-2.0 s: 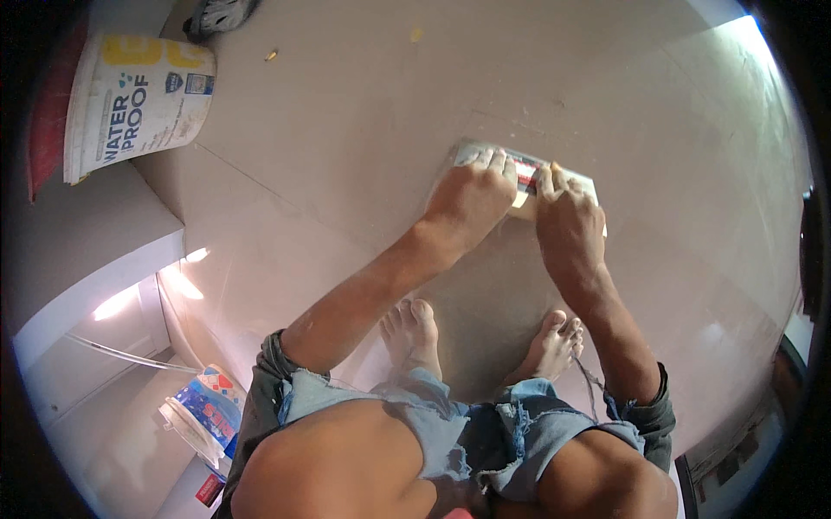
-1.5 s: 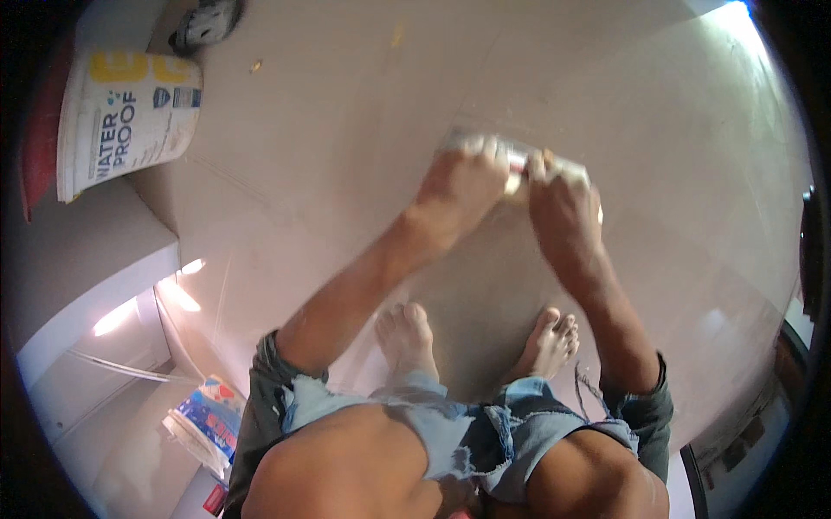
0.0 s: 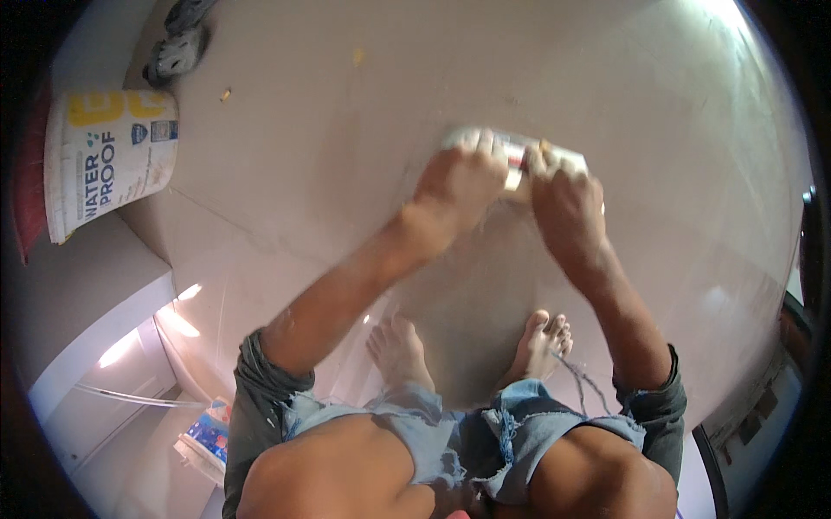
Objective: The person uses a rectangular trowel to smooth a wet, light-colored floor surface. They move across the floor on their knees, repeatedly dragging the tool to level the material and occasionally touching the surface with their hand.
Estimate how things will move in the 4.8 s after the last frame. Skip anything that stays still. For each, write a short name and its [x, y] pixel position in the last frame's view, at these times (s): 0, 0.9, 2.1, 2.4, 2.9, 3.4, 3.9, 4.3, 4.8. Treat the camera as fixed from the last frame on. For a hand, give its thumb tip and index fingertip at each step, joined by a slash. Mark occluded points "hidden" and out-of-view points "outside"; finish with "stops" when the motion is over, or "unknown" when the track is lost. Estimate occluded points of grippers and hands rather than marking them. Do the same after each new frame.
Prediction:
rectangular metal trowel with wooden handle: [514, 167] [503, 187] [566, 88] [524, 144] [540, 152] [546, 118] [526, 106] [463, 272] [469, 229]
left hand: [475, 165]/[484, 155] [474, 176]/[479, 156] [350, 203]/[318, 166] [347, 232]/[328, 203] [341, 227]/[324, 197] [340, 226]/[325, 196] [342, 226]/[327, 196] [416, 292]/[393, 240] [439, 219]/[443, 191]
right hand: [539, 166]/[543, 148] [524, 193]/[530, 161] [540, 80]/[555, 43] [489, 155]/[520, 101] [513, 149]/[544, 116] [516, 107]/[547, 79] [489, 102]/[524, 63] [459, 283]/[437, 245] [466, 248]/[456, 200]

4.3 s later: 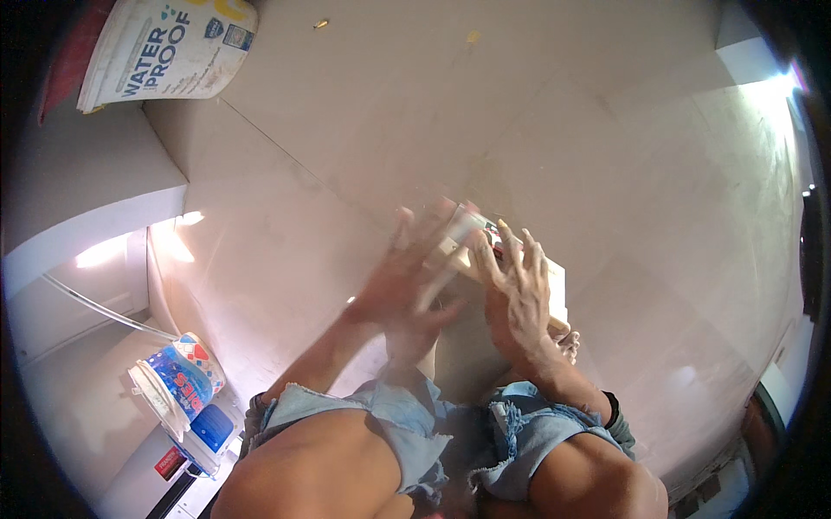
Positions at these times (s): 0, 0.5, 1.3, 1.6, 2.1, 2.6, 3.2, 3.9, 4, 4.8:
rectangular metal trowel with wooden handle: [503, 266] [515, 229] [515, 229] [524, 226] [533, 207] [537, 206] [544, 197] [515, 176] [515, 177] [510, 165]
left hand: [454, 274]/[452, 216] [492, 211]/[503, 187] [493, 213]/[501, 197] [503, 210]/[507, 194] [503, 202]/[509, 181] [505, 197]/[509, 179] [521, 193]/[522, 186] [492, 223]/[486, 180] [493, 222]/[486, 179] [500, 221]/[487, 172]
right hand: [494, 277]/[486, 234] [503, 247]/[508, 199] [500, 246]/[505, 206] [508, 242]/[515, 206] [517, 219]/[517, 182] [521, 211]/[518, 177] [535, 213]/[535, 182] [542, 190]/[533, 165] [539, 186]/[528, 162] [530, 168]/[513, 147]

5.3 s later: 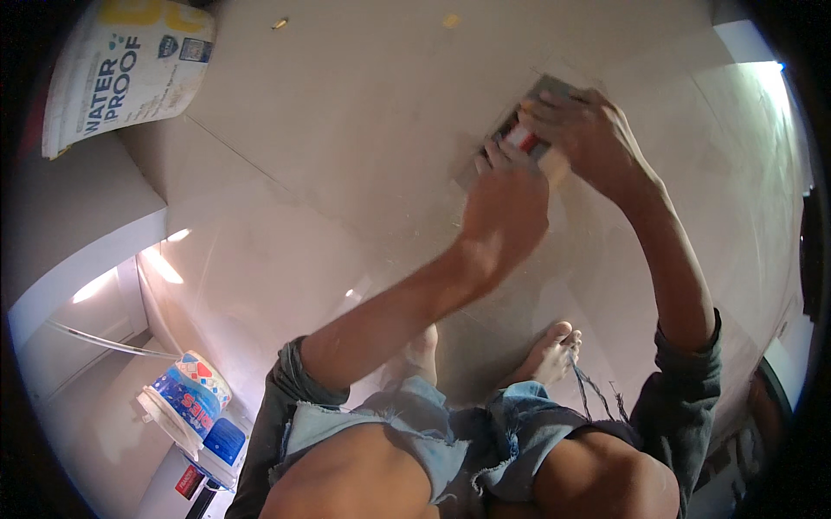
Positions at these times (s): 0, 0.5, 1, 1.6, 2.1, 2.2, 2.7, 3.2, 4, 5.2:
rectangular metal trowel with wooden handle: [525, 139] [545, 140] [577, 91] [583, 79] [587, 61] [586, 82] [624, 145] [560, 206] [537, 245] [556, 209]
left hand: [524, 199]/[507, 153] [544, 183]/[527, 142] [579, 136]/[566, 122] [595, 124]/[583, 120] [595, 116]/[582, 111] [590, 137]/[579, 126] [618, 128]/[613, 124] [542, 195]/[557, 169] [519, 235]/[530, 219] [422, 308]/[417, 292]
right hand: [550, 137]/[529, 119] [567, 127]/[547, 110] [600, 87]/[577, 72] [602, 70]/[584, 56] [609, 67]/[592, 56] [611, 93]/[601, 80] [639, 157]/[645, 137] [576, 219]/[594, 188] [551, 268]/[565, 239] [543, 222]/[572, 198]

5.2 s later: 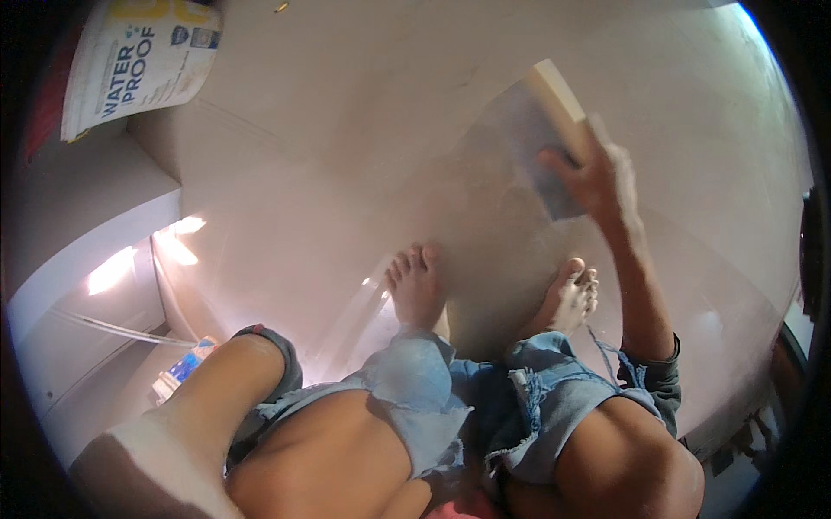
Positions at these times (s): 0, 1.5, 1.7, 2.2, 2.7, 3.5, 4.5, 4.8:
rectangular metal trowel with wooden handle: [552, 143] [608, 91] [605, 89] [612, 88] [660, 56] outside [713, 262] [553, 144]
left hand: [433, 263]/[427, 247] [423, 262]/[417, 250] [422, 262]/[415, 249] [373, 115]/[375, 96] [405, 136]/[392, 100] [398, 142]/[390, 112] [388, 131]/[382, 101] [466, 148]/[461, 103]
right hand: [540, 155]/[567, 132] [602, 90]/[633, 90] [598, 87]/[631, 89] [602, 89]/[632, 87] [649, 49]/[676, 63] outside [706, 247]/[709, 269] [574, 172]/[602, 170]

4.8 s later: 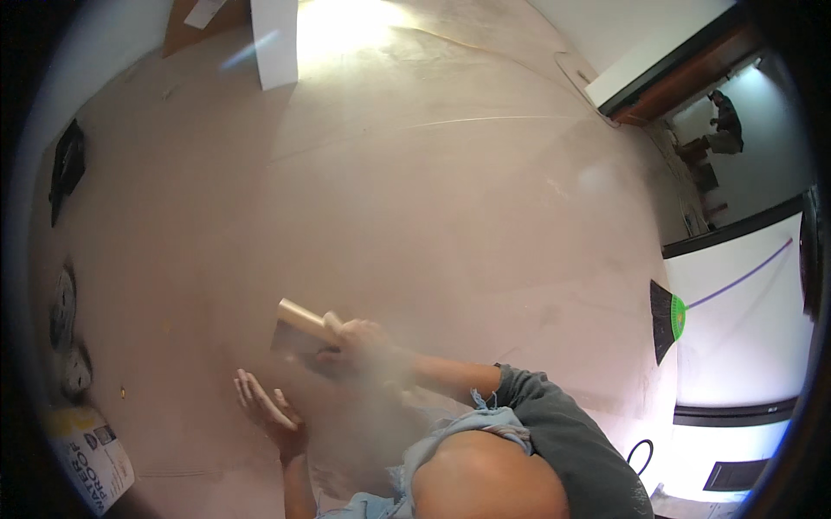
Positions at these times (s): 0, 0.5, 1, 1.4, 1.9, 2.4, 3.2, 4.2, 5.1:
rectangular metal trowel with wooden handle: [309, 336] [546, 296] [572, 422] [612, 352] [593, 262] [579, 267] [560, 262] [566, 270] [556, 262]
left hand: [275, 395]/[246, 376] [311, 338]/[297, 307] [276, 283]/[263, 256] [329, 380]/[334, 349] [432, 399]/[425, 369] [490, 292]/[496, 282] [488, 250]/[486, 235] [469, 236]/[475, 221] [466, 240]/[471, 228]
right hand: [335, 334]/[350, 306] [538, 295]/[556, 301] [568, 412]/[576, 429] [606, 340]/[610, 358] [592, 265]/[603, 267] [587, 266]/[601, 267] [564, 260]/[566, 269] [567, 271]/[570, 255] [560, 266]/[563, 253]

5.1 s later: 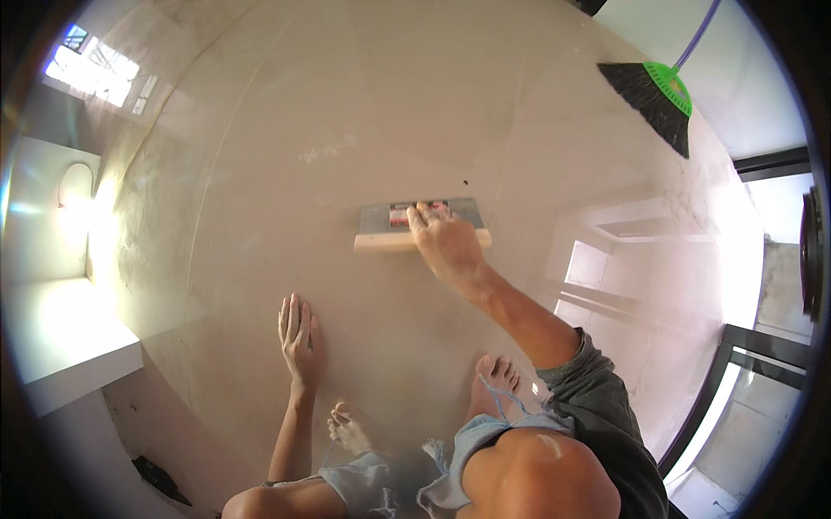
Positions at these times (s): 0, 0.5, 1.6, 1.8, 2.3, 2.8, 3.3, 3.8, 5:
rectangular metal trowel with wooden handle: [421, 224] [421, 207] [492, 219] [524, 210] [527, 204] [521, 196] stops
right hand: [432, 222]/[420, 201] [434, 211]/[425, 201] [508, 222]/[477, 194] [513, 207]/[479, 186] [517, 203]/[486, 182] [526, 199]/[491, 179] [522, 193]/[486, 177] [521, 194]/[487, 179] [524, 200]/[491, 182]

